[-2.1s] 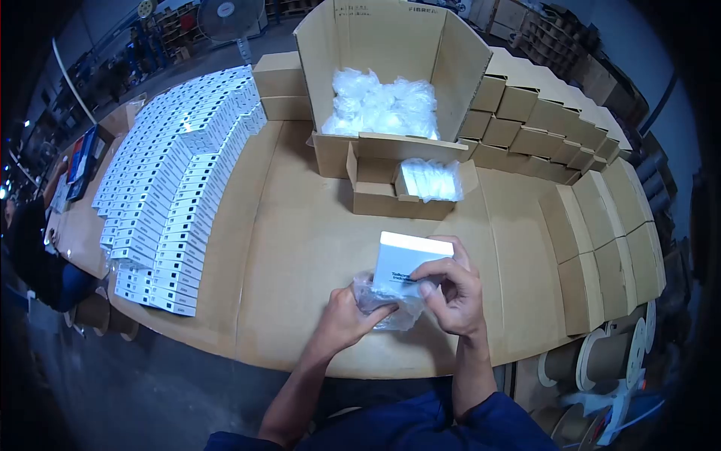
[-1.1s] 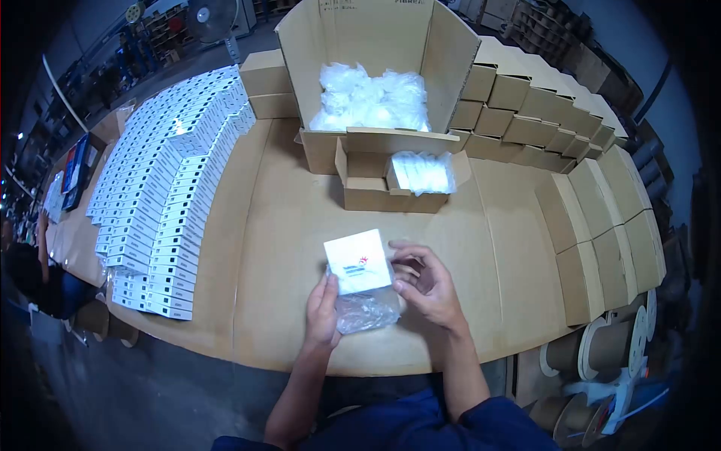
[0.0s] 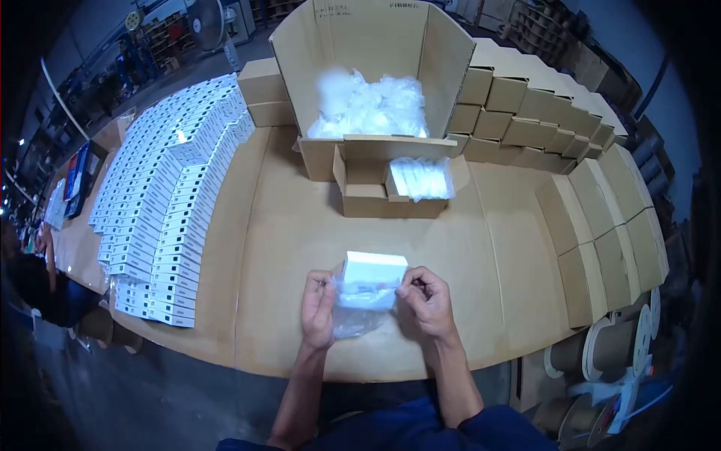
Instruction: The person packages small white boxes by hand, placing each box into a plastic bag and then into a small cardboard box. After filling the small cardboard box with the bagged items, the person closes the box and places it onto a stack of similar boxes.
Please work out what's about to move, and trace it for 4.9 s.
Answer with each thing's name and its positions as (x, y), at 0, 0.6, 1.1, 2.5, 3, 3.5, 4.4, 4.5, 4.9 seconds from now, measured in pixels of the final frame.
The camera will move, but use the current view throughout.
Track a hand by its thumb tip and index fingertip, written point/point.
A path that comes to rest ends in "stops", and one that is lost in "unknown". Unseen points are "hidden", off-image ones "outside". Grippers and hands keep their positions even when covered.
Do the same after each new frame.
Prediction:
small white box with logo: (372, 281) (373, 279) (366, 318) (376, 302) (372, 295) (371, 297) (381, 165) (384, 168) (389, 176)
clear plastic bag: (363, 307) (368, 313) (365, 313) (375, 299) (372, 292) (371, 295) (378, 166) (382, 169) (389, 173)
left hand: (328, 285)/(333, 280) (366, 301)/(362, 277) (347, 290)/(340, 291) (362, 300)/(361, 285) (342, 281)/(353, 285) (344, 290)/(352, 276) (333, 236)/(341, 194) stops
right hand: (397, 287)/(398, 284) (399, 282)/(402, 282) (388, 307)/(391, 306) (398, 293)/(390, 287) (389, 309)/(386, 285) (387, 305)/(383, 283) (393, 187)/(397, 182) (394, 186)/(398, 180) (391, 188)/(395, 186)

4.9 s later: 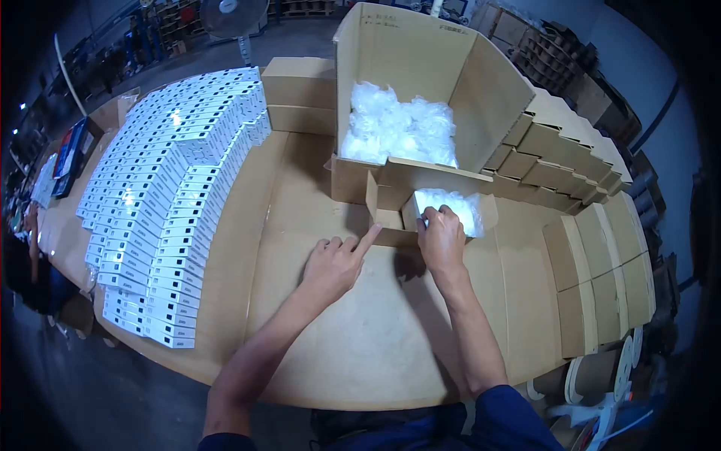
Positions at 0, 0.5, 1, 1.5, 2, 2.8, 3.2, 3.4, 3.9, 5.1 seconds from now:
small white box with logo: hidden (178, 146) (190, 139) (184, 149) (410, 106) (446, 114) (440, 119) (441, 101) (468, 105) (523, 295)
clear plastic bag: hidden hidden hidden hidden hidden hidden (370, 159) (403, 125) (428, 91) (465, 290)
left hand: (356, 264)/(375, 223) (235, 218)/(216, 174) (184, 157)/(185, 128) (187, 175)/(185, 156) (343, 159)/(364, 137) (361, 160)/(360, 158) (371, 157)/(370, 158) (410, 99)/(407, 97) (402, 70)/(381, 78) (451, 277)/(435, 250)
right hand: (424, 222)/(427, 219) (355, 194)/(355, 169) (223, 147)/(209, 114) (224, 160)/(215, 122) (415, 139)/(398, 137) (438, 135)/(428, 130) (430, 136)/(422, 132) (416, 127)/(423, 110) (453, 100)/(446, 115) (480, 311)/(474, 308)

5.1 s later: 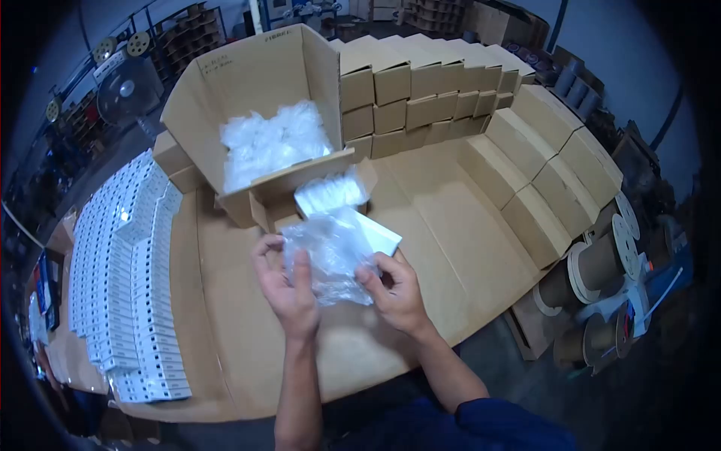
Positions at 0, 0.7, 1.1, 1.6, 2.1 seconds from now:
small white box with logo: (372, 239) (383, 293) (384, 295) (383, 252) (338, 288)
clear plastic bag: (329, 257) (360, 317) (338, 313) (342, 316) (341, 325)
left hand: (303, 252)/(282, 236) (349, 322)/(343, 318) (330, 323)/(267, 295) (350, 333)/(324, 309) (348, 333)/(322, 309)
right hand: (356, 270)/(355, 269) (369, 322)/(373, 314) (372, 323)/(374, 316) (396, 264)/(410, 224) (350, 280)/(362, 257)

